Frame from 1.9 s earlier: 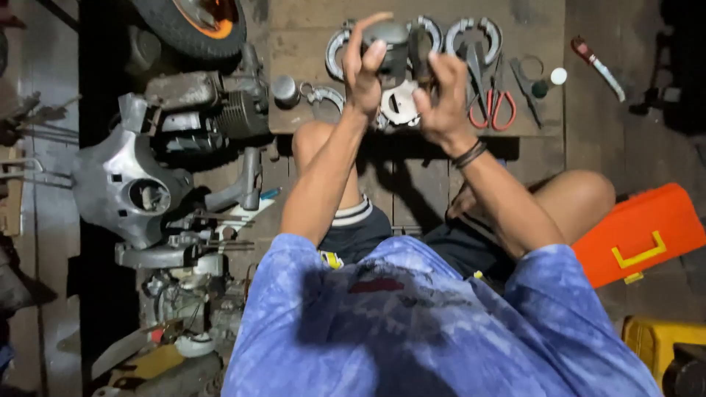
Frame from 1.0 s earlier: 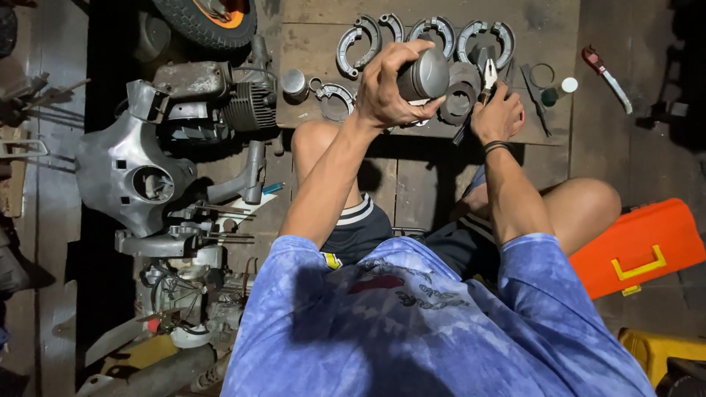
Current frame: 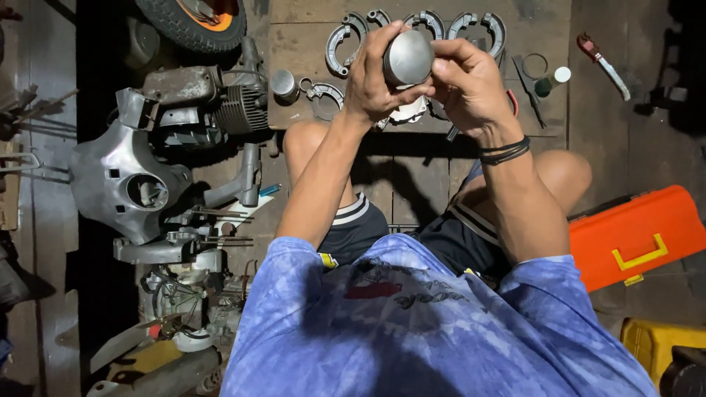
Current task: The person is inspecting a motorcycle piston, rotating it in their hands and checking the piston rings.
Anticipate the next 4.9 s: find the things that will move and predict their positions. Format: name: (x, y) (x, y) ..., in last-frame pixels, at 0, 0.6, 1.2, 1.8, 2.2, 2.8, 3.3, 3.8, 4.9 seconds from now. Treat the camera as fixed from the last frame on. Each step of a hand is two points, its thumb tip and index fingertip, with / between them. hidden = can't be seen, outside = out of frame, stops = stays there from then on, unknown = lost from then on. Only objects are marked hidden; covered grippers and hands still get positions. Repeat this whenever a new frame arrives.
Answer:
grey metal piston: (408, 60) (410, 66) (410, 47) (414, 48) (404, 51) (375, 44) (371, 44) (370, 44) (362, 44)
brown-handled combination pliers: hidden hidden hidden hidden hidden (483, 78) (486, 81) (473, 55) (399, 67)
left hand: (434, 94)/(395, 28) (442, 100)/(403, 37) (430, 76)/(401, 23) (428, 74)/(405, 21) (420, 71)/(395, 24) (370, 52)/(367, 19) (367, 45)/(369, 18) (360, 41)/(368, 18) (354, 44)/(356, 21)
right hand: (434, 64)/(432, 49) (438, 68)/(439, 58) (441, 56)/(437, 44) (444, 55)/(441, 44) (434, 60)/(439, 49) (476, 100)/(498, 79) (471, 105)/(500, 93) (485, 41)/(469, 35) (388, 99)/(409, 61)

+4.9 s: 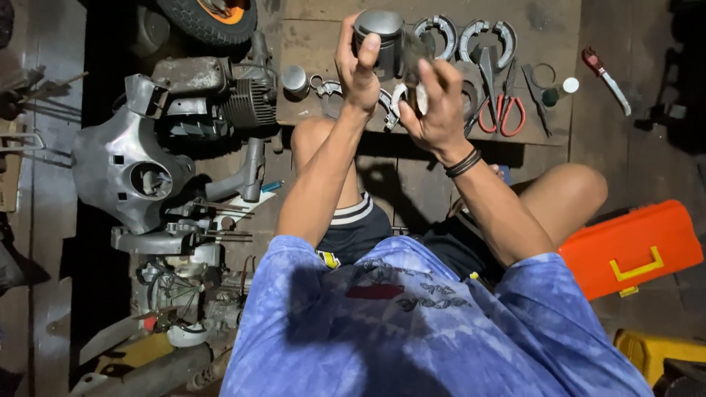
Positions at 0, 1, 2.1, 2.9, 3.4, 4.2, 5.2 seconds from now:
grey metal piston: (381, 43) (389, 45) (415, 52) (429, 57) (434, 59) (427, 66) (430, 60)
brown-handled combination pliers: (415, 68) (420, 61) (485, 38) (498, 78) hidden hidden hidden
left hand: (374, 42)/(375, 21) (381, 39)/(385, 29) (439, 68)/(406, 23) (455, 75)/(423, 36) (430, 50)/(430, 31) (452, 68)/(420, 26) (439, 84)/(419, 43)
right hand: (401, 100)/(425, 63) (408, 94)/(430, 55) (481, 56)/(492, 30) (489, 102)/(506, 79) (457, 53)/(458, 51) (452, 64)/(455, 61) (450, 57)/(455, 64)

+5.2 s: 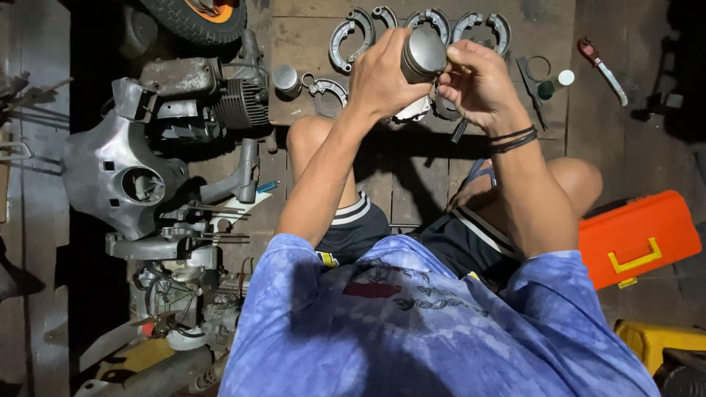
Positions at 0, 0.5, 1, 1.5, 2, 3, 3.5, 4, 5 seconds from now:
grey metal piston: (422, 55) (412, 53) (417, 61) (419, 63) (422, 70) (426, 65) (417, 59) (402, 47) (396, 56)
brown-handled combination pliers: hidden hidden hidden hidden hidden (502, 79) (497, 78) (494, 77) (439, 50)
left hand: (432, 80)/(411, 39) (431, 67)/(407, 49) (439, 75)/(416, 61) (428, 76)/(429, 33) (423, 49)/(430, 44) (410, 44)/(412, 38) (400, 31)/(403, 28) (376, 23)/(378, 21) (379, 25)/(381, 26)
right hand: (443, 52)/(448, 59) (441, 48)/(445, 35) (446, 52)/(447, 52) (442, 52)/(445, 54) (437, 49)/(443, 46) (424, 74)/(430, 61) (453, 41)/(443, 34) (477, 107)/(505, 92) (444, 98)/(460, 47)

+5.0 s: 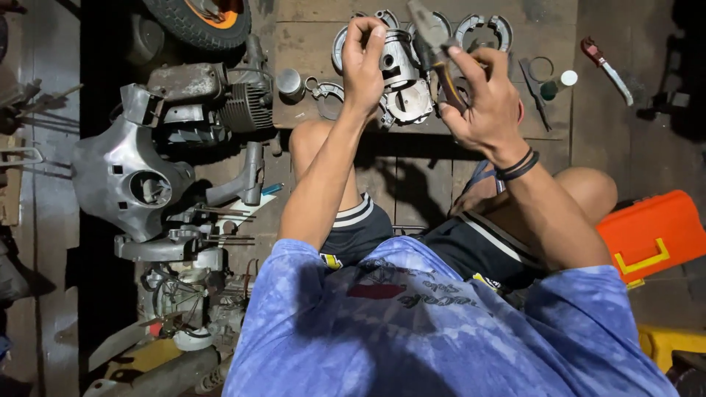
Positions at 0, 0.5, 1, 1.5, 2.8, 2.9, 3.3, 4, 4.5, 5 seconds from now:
grey metal piston: (397, 60) (398, 59) (396, 58) (400, 60) (385, 60) (387, 59) (389, 59) (411, 64) (449, 48) (462, 43)
brown-handled combination pliers: (439, 53) (427, 57) (427, 56) (444, 65) (439, 75) (430, 70) (466, 48) hidden hidden hidden
left hand: (380, 29)/(382, 30) (383, 30)/(384, 31) (378, 31)/(380, 33) (383, 32)/(384, 35) (363, 26)/(365, 30) (366, 25)/(368, 28) (371, 26)/(370, 32) (408, 34)/(402, 36) (418, 33)/(424, 21) (432, 52)/(431, 28)
right hand: (445, 100)/(460, 50) (439, 106)/(440, 55) (434, 106)/(442, 54) (442, 105)/(458, 52) (432, 114)/(448, 70) (428, 115)/(442, 70) (465, 81)/(476, 39) (463, 64)/(488, 38) (456, 56)/(451, 21) (491, 35)/(435, 45)

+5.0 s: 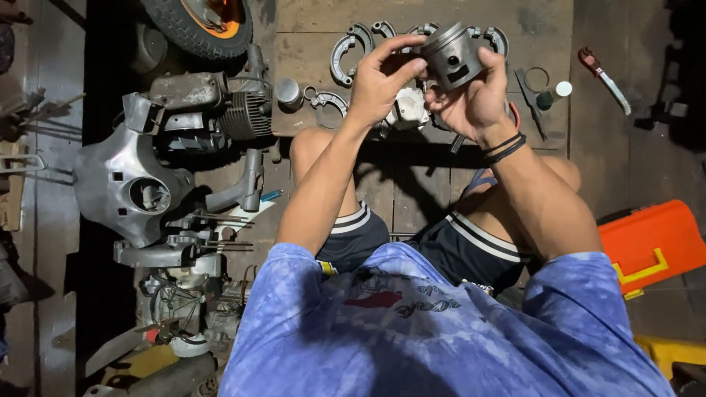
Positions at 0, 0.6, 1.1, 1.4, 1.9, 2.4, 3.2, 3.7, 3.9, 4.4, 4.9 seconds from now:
grey metal piston: (451, 56) (443, 59) (435, 60) (420, 69) (414, 72) (417, 76) (420, 88) (420, 93) (420, 90) (422, 87) (422, 81)
left hand: (422, 64)/(421, 41) (416, 56)/(418, 41) (413, 55)/(419, 37) (428, 71)/(419, 32) (427, 85)/(416, 39) (434, 80)/(420, 41) (445, 101)/(422, 55) (433, 81)/(423, 61) (434, 74)/(419, 58) (435, 68)/(416, 50) (450, 97)/(417, 50)
right hand: (479, 49)/(425, 58) (434, 70)/(459, 41) (416, 75)/(458, 36) (418, 81)/(434, 48) (445, 64)/(437, 72) (437, 80)/(443, 78) (445, 83)/(447, 79) (444, 87)/(446, 82) (445, 83)/(447, 80) (446, 85)/(443, 82) (448, 80)/(448, 95)

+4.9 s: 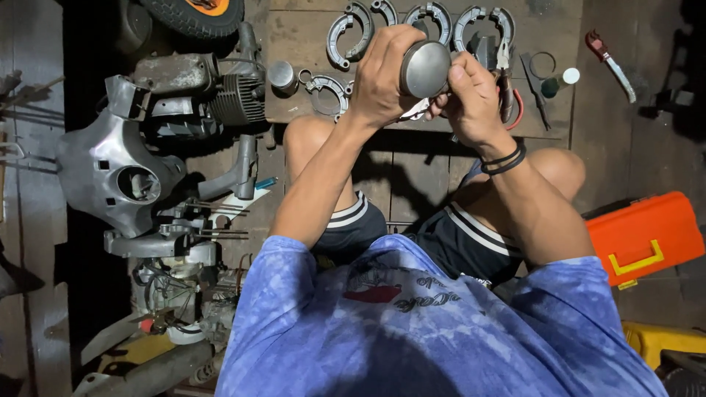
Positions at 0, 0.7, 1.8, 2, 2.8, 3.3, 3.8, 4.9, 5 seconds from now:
grey metal piston: (425, 69) (433, 72) (401, 51) (356, 57) (346, 53) (389, 57) (405, 54) (416, 55) (417, 58)
dark-handled screwdriver: hidden hidden hidden (415, 46) (409, 34) (440, 61) (446, 59) (449, 65) (451, 68)
left hand: (454, 87)/(420, 35) (434, 46)/(427, 35) (424, 66)/(396, 38) (379, 69)/(343, 39) (367, 64)/(341, 34) (408, 70)/(381, 40) (424, 67)/(403, 37) (423, 83)/(399, 15) (431, 85)/(405, 18)
right hand: (452, 68)/(451, 84) (460, 64)/(462, 86) (490, 34)/(500, 46) (484, 71)/(492, 77) (387, 51)/(395, 40) (428, 64)/(434, 55) (429, 61)/(435, 54) (430, 64)/(452, 57) (433, 70)/(453, 65)

